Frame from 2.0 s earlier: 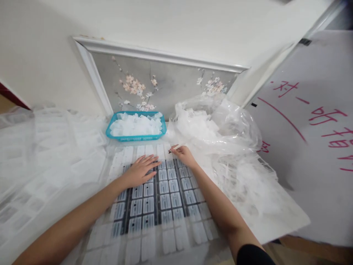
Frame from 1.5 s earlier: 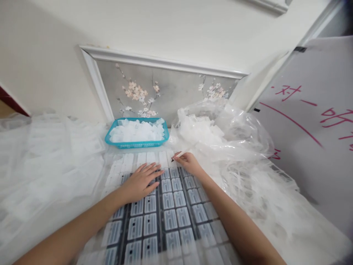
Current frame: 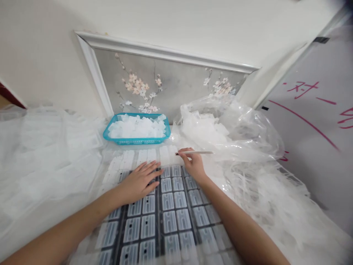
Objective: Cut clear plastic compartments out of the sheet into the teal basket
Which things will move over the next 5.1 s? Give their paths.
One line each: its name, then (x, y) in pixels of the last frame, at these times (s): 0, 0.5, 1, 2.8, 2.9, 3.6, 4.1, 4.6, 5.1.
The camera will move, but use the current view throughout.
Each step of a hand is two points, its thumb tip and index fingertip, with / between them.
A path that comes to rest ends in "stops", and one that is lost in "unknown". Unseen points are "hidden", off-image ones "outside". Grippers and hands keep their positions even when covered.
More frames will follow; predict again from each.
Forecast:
white craft knife: (193, 152) (177, 150) (177, 153) (183, 152) (183, 153) (181, 151) (181, 153) (181, 154) (180, 156)
right hand: (181, 153)/(177, 156) (168, 154)/(167, 158) (168, 157)/(166, 158) (173, 157)/(171, 158) (173, 157)/(171, 159) (171, 160)/(170, 163) (171, 160)/(171, 166) (171, 162)/(169, 164) (171, 163)/(170, 167)

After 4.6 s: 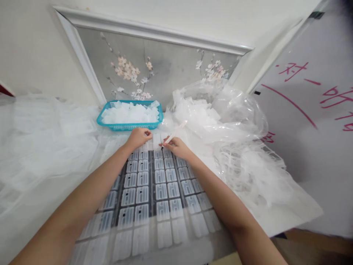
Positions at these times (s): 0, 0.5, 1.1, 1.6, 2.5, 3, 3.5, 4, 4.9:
white craft knife: (172, 136) (171, 138) (171, 139) (170, 139) (172, 138) (171, 138) (169, 140) (170, 141) (167, 151)
left hand: (151, 135)/(151, 137) (153, 139)/(154, 138) (156, 142)/(156, 142) (156, 142)/(156, 143) (152, 141)/(150, 140) (156, 143)/(157, 144) (157, 142)/(156, 144) (157, 137)/(156, 140) (157, 155)/(163, 136)
right hand: (163, 143)/(161, 146) (162, 144)/(162, 148) (162, 143)/(162, 148) (162, 143)/(162, 147) (162, 143)/(162, 147) (162, 143)/(161, 147) (160, 146)/(160, 150) (160, 146)/(159, 151) (159, 152)/(156, 154)

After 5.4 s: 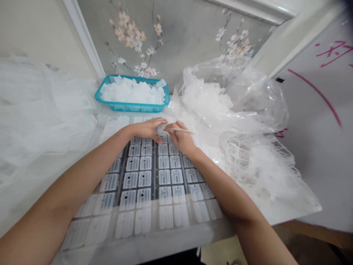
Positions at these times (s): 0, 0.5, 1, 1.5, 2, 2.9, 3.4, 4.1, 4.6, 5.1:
white craft knife: (181, 131) (184, 123) (183, 125) (182, 126) (182, 126) (180, 131) (185, 128) (222, 121) (188, 130) (176, 136)
left hand: (162, 142)/(169, 122) (160, 137)/(162, 135) (162, 136)/(162, 138) (162, 136)/(160, 139) (161, 141)/(160, 142) (172, 140)/(170, 132) (171, 141)/(169, 131) (167, 142)/(170, 134) (160, 138)/(164, 136) (161, 135)/(161, 137)
right hand: (169, 129)/(165, 131) (176, 126)/(174, 131) (174, 129)/(173, 133) (173, 130)/(173, 133) (173, 130)/(171, 134) (173, 136)/(170, 136) (174, 130)/(169, 133) (195, 119)/(186, 122) (171, 137)/(167, 140) (164, 141)/(165, 146)

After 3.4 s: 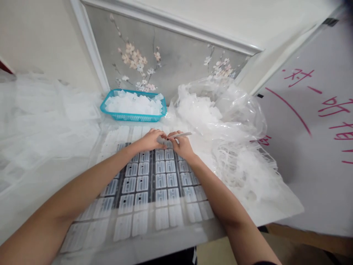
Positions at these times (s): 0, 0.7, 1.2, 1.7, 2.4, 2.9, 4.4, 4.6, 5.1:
white craft knife: (179, 135) (206, 129) (181, 137) (171, 143) (171, 150) (171, 159) (178, 147) (178, 146) (179, 152)
left hand: (167, 148)/(165, 139) (163, 148)/(166, 142) (157, 145)/(161, 143) (159, 143)/(158, 144) (158, 146)/(158, 145) (160, 158)/(163, 146) (159, 159)/(162, 148) (159, 158)/(162, 148) (157, 158)/(167, 158)
right hand: (169, 137)/(165, 140) (186, 128)/(179, 130) (167, 143)/(164, 146) (161, 147)/(161, 152) (161, 154)/(158, 155) (163, 155)/(158, 155) (170, 151)/(169, 152) (171, 151)/(169, 151) (172, 153)/(167, 155)

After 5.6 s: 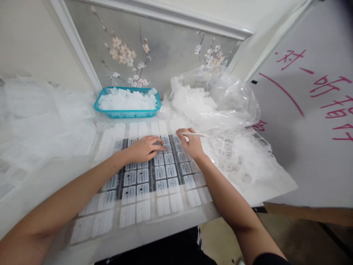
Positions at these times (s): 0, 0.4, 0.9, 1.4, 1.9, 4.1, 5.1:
white craft knife: (190, 134) (184, 133) (177, 138) (175, 141) (173, 145) (191, 131) (176, 156)
left hand: (156, 151)/(166, 150) (158, 149)/(166, 140) (158, 149)/(165, 145) (157, 150)/(165, 145) (157, 151)/(163, 147) (165, 145)/(161, 146) (166, 145)/(163, 146)
right hand: (179, 134)/(174, 135) (172, 139)/(169, 141) (169, 141)/(168, 143) unknown

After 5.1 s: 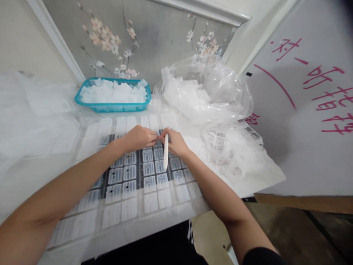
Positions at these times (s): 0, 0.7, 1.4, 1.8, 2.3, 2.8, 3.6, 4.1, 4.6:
white craft knife: (166, 151) (164, 153) (163, 154) (173, 144) (171, 142) (167, 144) (166, 158) (167, 159) (180, 140)
left hand: (156, 140)/(153, 141) (153, 138)/(153, 139) (152, 133)/(152, 132) (148, 135)/(147, 136) (137, 129)/(135, 129) (145, 137)/(146, 134) (139, 154)/(132, 154) (145, 161)/(137, 159) (144, 163)/(136, 158)
right hand: (159, 136)/(162, 138) (159, 142)/(160, 141) (159, 142)/(160, 141) (163, 130)/(162, 132) (149, 145)/(152, 145) (146, 153)/(148, 153) (147, 156)/(145, 157) (149, 151)/(144, 156) (157, 138)/(154, 140)

